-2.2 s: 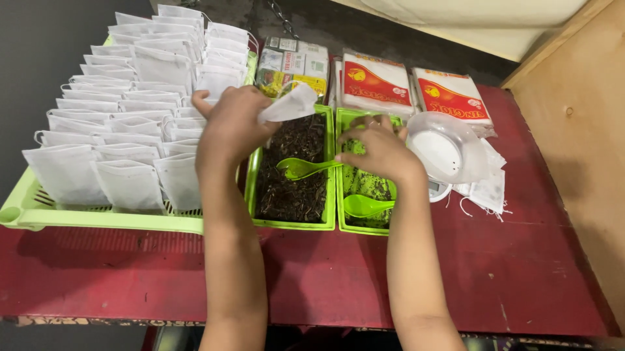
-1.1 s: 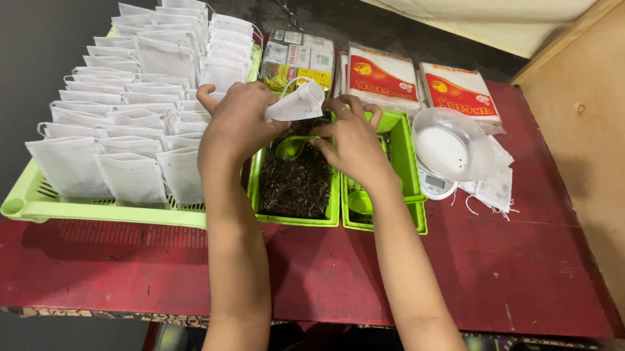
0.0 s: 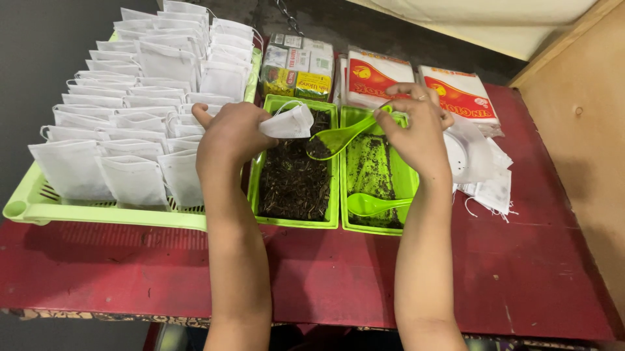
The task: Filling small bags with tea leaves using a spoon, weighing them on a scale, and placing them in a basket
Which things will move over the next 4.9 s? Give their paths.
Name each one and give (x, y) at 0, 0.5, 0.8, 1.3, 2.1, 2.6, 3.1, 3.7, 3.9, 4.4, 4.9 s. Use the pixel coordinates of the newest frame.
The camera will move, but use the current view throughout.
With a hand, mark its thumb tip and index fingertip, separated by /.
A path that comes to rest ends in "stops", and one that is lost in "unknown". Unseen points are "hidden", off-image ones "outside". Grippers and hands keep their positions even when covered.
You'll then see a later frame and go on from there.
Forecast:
white drawstring tea bag: (287, 124) (291, 131) (300, 130) (296, 126) (285, 112) (308, 97) (349, 97) (354, 100) (354, 101) (359, 113) (365, 94)
green plastic spoon: (346, 135) (366, 115) (359, 106) (345, 96) (360, 69) (311, 161) (313, 167) stops
left hand: (269, 139)/(269, 141) (281, 149)/(278, 144) (292, 153)/(283, 149) (297, 151)/(286, 149) (288, 133)/(274, 138) (307, 120)/(297, 104) (343, 132)/(332, 106) (342, 131)/(325, 116) (347, 111)/(334, 102) (361, 118)/(359, 120) (348, 88)/(349, 98)
right hand: (378, 114)/(379, 121) (408, 101)/(408, 108) (395, 93)/(395, 99) (379, 98)/(374, 92) (409, 81)/(402, 77) (335, 154)/(343, 151) (355, 108)/(359, 104) (387, 94)/(382, 96) (383, 94)/(384, 100) (368, 110)/(369, 107) (373, 113)/(380, 93)

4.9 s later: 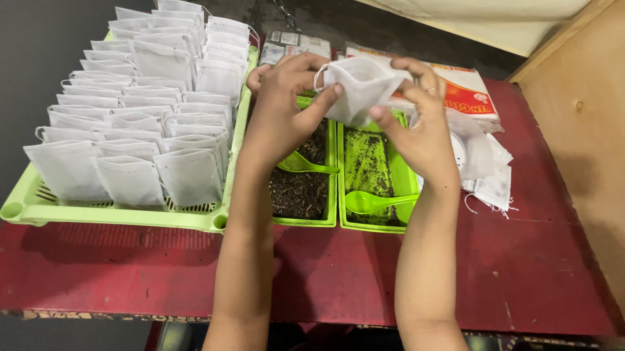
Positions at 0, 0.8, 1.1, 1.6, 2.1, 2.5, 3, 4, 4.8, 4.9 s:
white drawstring tea bag: (359, 92) (365, 65) (370, 62) (357, 72) (377, 78) (382, 73) (364, 80) (363, 116) (348, 133) (350, 127)
left hand: (341, 86)/(344, 96) (346, 111)/(346, 112) (344, 109)/(339, 104) (360, 126)/(342, 120) (359, 127)/(360, 108) (360, 124)/(356, 114) (351, 127)/(348, 106) (360, 113)/(353, 99) (346, 116)/(347, 114) (351, 119)/(345, 93)
right hand: (367, 110)/(376, 90) (366, 113)/(367, 105) (377, 108)/(384, 109) (363, 119)/(368, 115) (366, 113)/(373, 119) (366, 118)/(371, 114) (355, 127)/(360, 119) (355, 115)/(363, 110) (361, 115)/(358, 110) (363, 111)/(364, 108)

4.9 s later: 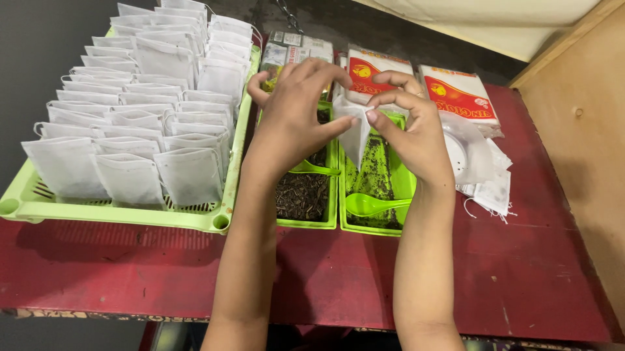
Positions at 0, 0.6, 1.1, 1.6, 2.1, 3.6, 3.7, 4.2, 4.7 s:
white drawstring tea bag: (353, 129) (354, 127) (345, 128) (347, 123) (341, 122) (311, 100) (310, 98) (303, 97) (305, 98)
green plastic spoon: (311, 168) (311, 168) (311, 168) (311, 168) (311, 168) (292, 152) (290, 153) (299, 160) (307, 159)
left hand: (354, 121)/(349, 94) (346, 108)/(342, 111) (343, 115)/(345, 114) (371, 144)/(353, 104) (342, 158)/(326, 140) (319, 125)/(300, 113) (319, 123)/(300, 113) (303, 118)/(284, 115) (303, 118)/(282, 119)
right hand: (366, 113)/(367, 110) (372, 109)/(379, 108) (362, 115)/(362, 111) (370, 111)/(373, 106) (370, 121)/(372, 106) (311, 135)/(314, 129) (312, 137)/(315, 132) (311, 149)/(311, 147) (323, 140)/(326, 141)

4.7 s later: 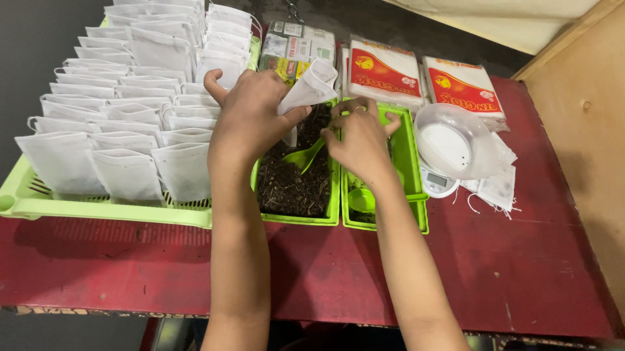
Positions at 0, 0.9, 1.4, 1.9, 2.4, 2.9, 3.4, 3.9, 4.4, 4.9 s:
white drawstring tea bag: (307, 92) (300, 100) (295, 108) (297, 119) (312, 124) (302, 116) (299, 100) (334, 96) (359, 105) (365, 106)
green plastic spoon: (309, 154) (340, 127) (349, 124) (379, 97) (367, 91) (371, 77) (339, 141) (314, 161) stops
left hand: (305, 112)/(283, 113) (298, 121)/(278, 126) (300, 129)/(276, 132) (297, 141)/(275, 147) (316, 150)/(292, 143) (309, 133)/(289, 143) (307, 120)/(283, 111) (331, 113)/(315, 112) (350, 123)/(336, 102) (357, 109)/(351, 106)
right hand: (325, 134)/(328, 136) (370, 110)/(370, 112) (382, 104)/(381, 109) (428, 81)/(422, 90) (406, 85)/(400, 87) (421, 90)/(410, 76) (361, 122)/(360, 123) (346, 120)/(351, 111) (387, 95)/(388, 94) (391, 93)/(392, 92)

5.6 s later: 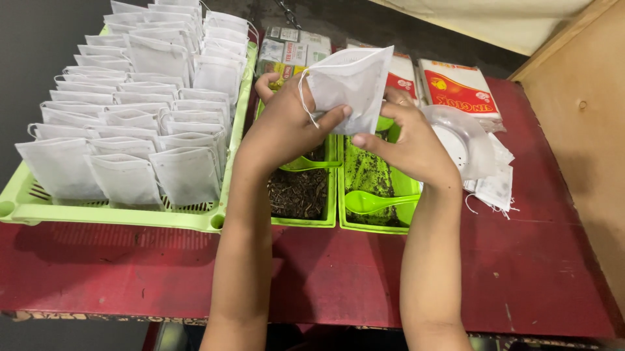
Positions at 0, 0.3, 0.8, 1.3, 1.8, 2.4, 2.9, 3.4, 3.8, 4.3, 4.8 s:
white drawstring tea bag: (350, 90) (368, 76) (365, 88) (369, 91) (376, 91) (373, 90) (371, 110) (355, 122) (355, 124) (350, 131) (340, 136)
left hand: (348, 110)/(343, 92) (349, 128)/(335, 117) (353, 129)/(344, 117) (344, 140)/(326, 127) (357, 124)/(338, 124) (356, 109)/(331, 123) (370, 123)/(353, 102) (349, 104)/(347, 97) (352, 117)/(343, 100) (351, 113)/(347, 114) (352, 119)/(348, 114)
right hand: (353, 133)/(356, 124) (358, 119)/(356, 111) (352, 128)/(353, 118) (361, 126)/(358, 112) (362, 117)/(366, 95) (366, 116)/(363, 106) (366, 113)/(371, 101) (398, 101)/(369, 90) (370, 110)/(374, 105) (365, 113)/(375, 110) (356, 115)/(359, 109)

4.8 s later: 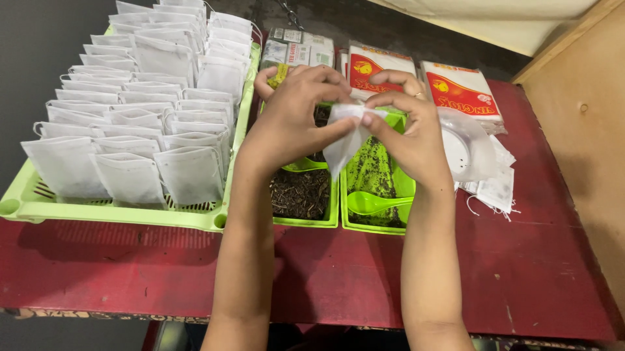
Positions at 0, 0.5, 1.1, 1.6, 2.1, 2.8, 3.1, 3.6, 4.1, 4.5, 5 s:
white drawstring tea bag: (345, 137) (350, 124) (321, 104) (320, 103) (321, 105) (322, 107) (321, 108) (317, 112) (290, 121) (306, 129) (317, 116)
green plastic spoon: (309, 165) (309, 165) (309, 165) (305, 154) (287, 154) (306, 157) (315, 154) (335, 136) (379, 119) (377, 112) (358, 94)
left hand: (356, 120)/(352, 115) (345, 177)/(335, 144) (316, 141)/(295, 118) (315, 140)/(292, 120) (315, 139)/(292, 121) (312, 140)/(291, 120) (312, 142)/(293, 122) (303, 148)/(289, 130) (266, 147)/(259, 134) (271, 147)/(273, 145) (322, 155)/(298, 144)
right hand: (361, 116)/(363, 110) (380, 107)/(382, 99) (339, 146)/(345, 130) (331, 153)/(334, 139) (318, 135)/(321, 130) (326, 143)/(325, 140) (339, 132)/(342, 131) (364, 117)/(364, 117) (423, 100)/(421, 105) (427, 88)/(420, 95) (406, 101)/(394, 86)

